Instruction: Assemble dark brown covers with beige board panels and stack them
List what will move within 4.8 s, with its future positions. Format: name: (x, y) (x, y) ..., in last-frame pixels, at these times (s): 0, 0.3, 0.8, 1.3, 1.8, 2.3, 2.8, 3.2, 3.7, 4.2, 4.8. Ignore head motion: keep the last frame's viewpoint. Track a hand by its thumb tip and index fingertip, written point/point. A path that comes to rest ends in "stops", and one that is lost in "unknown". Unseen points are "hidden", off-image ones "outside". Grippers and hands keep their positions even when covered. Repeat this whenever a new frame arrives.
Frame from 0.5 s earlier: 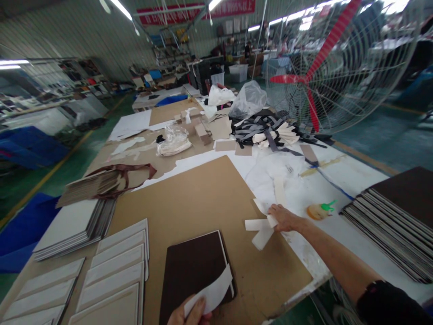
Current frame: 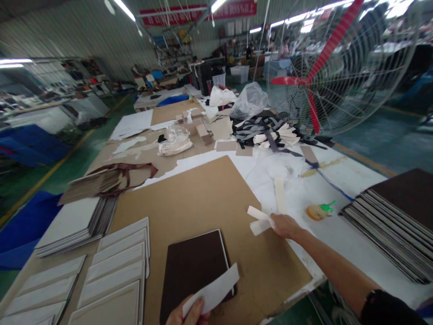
white fabric strip: hidden hidden (154, 317) outside outside outside outside outside outside outside outside

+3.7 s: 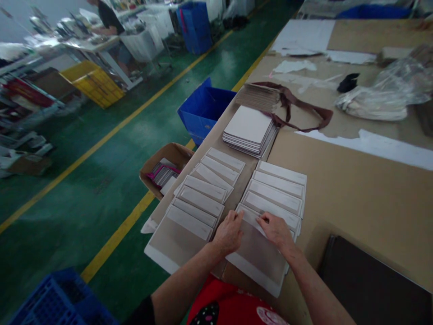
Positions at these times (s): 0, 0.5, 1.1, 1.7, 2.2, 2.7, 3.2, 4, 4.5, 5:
white fabric strip: (253, 218) (272, 223) (275, 220) (276, 217) (276, 220) (278, 227) stops
beige panel with brown back: (258, 252) (258, 252) (258, 252) (258, 252) (258, 252) (258, 252) (258, 252) (258, 252) (258, 252) (252, 245)
left hand: (240, 233)/(244, 212) (241, 232)/(246, 211) (241, 231)/(245, 210) (242, 231)/(246, 210) (241, 231)/(245, 215) (248, 234)/(249, 215) (243, 231)/(244, 219) (243, 236)/(243, 221) (242, 235)/(243, 222) (240, 232)/(240, 219)
right hand: (258, 218)/(260, 224) (287, 238)/(286, 241) (289, 235)/(293, 234) (287, 232)/(292, 233) (287, 236)/(285, 234) (261, 239)/(259, 223) (263, 236)/(258, 228) (244, 221)/(241, 209) (244, 223)/(241, 212) (269, 237)/(272, 219)

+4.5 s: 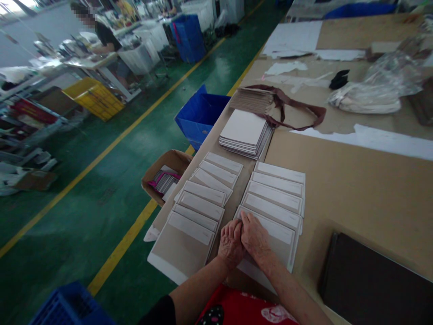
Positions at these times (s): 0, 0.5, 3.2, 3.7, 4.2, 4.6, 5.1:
beige panel with brown back: (276, 251) (264, 254) (407, 310) stops
beige panel with brown back: (272, 209) (272, 209) (268, 228) (283, 204) (391, 310) (378, 299) (400, 309)
beige panel with brown back: (275, 194) (275, 194) (275, 194) (275, 194) (275, 194) (275, 194) (268, 213)
left hand: (244, 238)/(243, 224) (241, 235)/(240, 221) (274, 253)/(259, 220) (271, 220)/(259, 208) (357, 280)/(350, 257) (291, 234)/(288, 213) (251, 215)/(244, 200)
right hand: (244, 225)/(242, 214) (270, 239)/(272, 220) (290, 263)/(283, 259) (289, 267)/(304, 234) outside (422, 298)/outside (294, 237)/(303, 229)

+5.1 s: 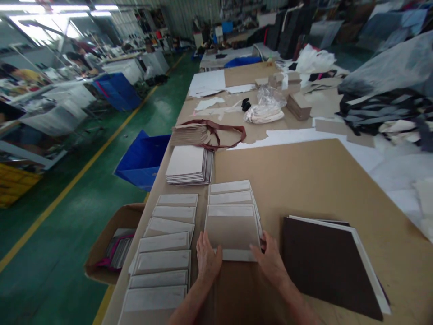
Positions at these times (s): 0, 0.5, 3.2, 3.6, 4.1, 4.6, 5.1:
beige panel with brown back: (231, 233) (256, 238) (331, 220) (331, 220) (331, 220) (329, 257) (344, 258)
beige panel with brown back: (230, 198) (230, 198) (320, 261) (319, 260) (286, 262) (269, 261) (253, 260)
left hand: (217, 244)/(207, 231) (220, 249)/(208, 236) (283, 255)/(279, 238) (285, 256)/(282, 240) (257, 243)/(251, 241) unknown
right hand: (256, 245)/(262, 232) (285, 242)/(280, 237) (358, 269)/(363, 260) (360, 269)/(366, 261) (328, 275)/(330, 262) (358, 274)/(362, 265) (366, 271)/(363, 261)

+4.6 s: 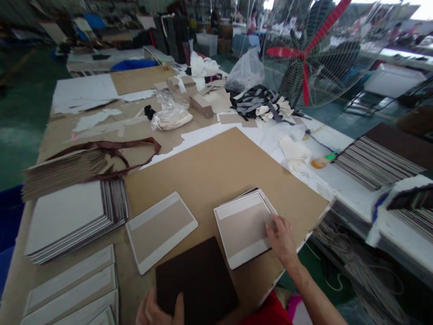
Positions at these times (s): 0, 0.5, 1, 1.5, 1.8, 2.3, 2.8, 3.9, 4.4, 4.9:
beige panel with brown back: (246, 228) (250, 224) (258, 215) (262, 208) (264, 206) (262, 204) (250, 231) stops
beige panel with brown back: (209, 267) (195, 279) (195, 279) (195, 279) (195, 279) (195, 279) (195, 279) (252, 226) stops
beige panel with brown back: (161, 230) (161, 230) (161, 230) (161, 230) (161, 230) (161, 230) (161, 230) (161, 230) (164, 228) (178, 226)
right hand: (267, 225)/(269, 216) (271, 220)/(269, 212) (271, 213)/(269, 211) (273, 210)/(271, 207) (279, 200)/(276, 197) (267, 201)/(267, 190) (244, 266)/(237, 251) (270, 213)/(274, 204) (191, 229)/(192, 215) (200, 213)/(205, 213)

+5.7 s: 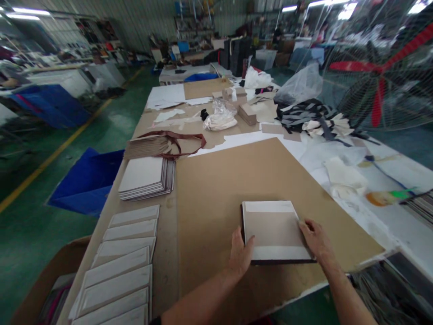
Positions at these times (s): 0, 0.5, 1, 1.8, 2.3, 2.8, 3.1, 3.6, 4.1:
stack of dark brown covers: (271, 261) (260, 273) (225, 269) stops
beige panel with brown back: (274, 231) (257, 243) (229, 249) stops
beige panel with brown back: (115, 319) (115, 319) (115, 319) outside outside outside (199, 278) (217, 258) (215, 264)
right hand: (300, 224)/(303, 223) (272, 227)/(278, 231) unknown

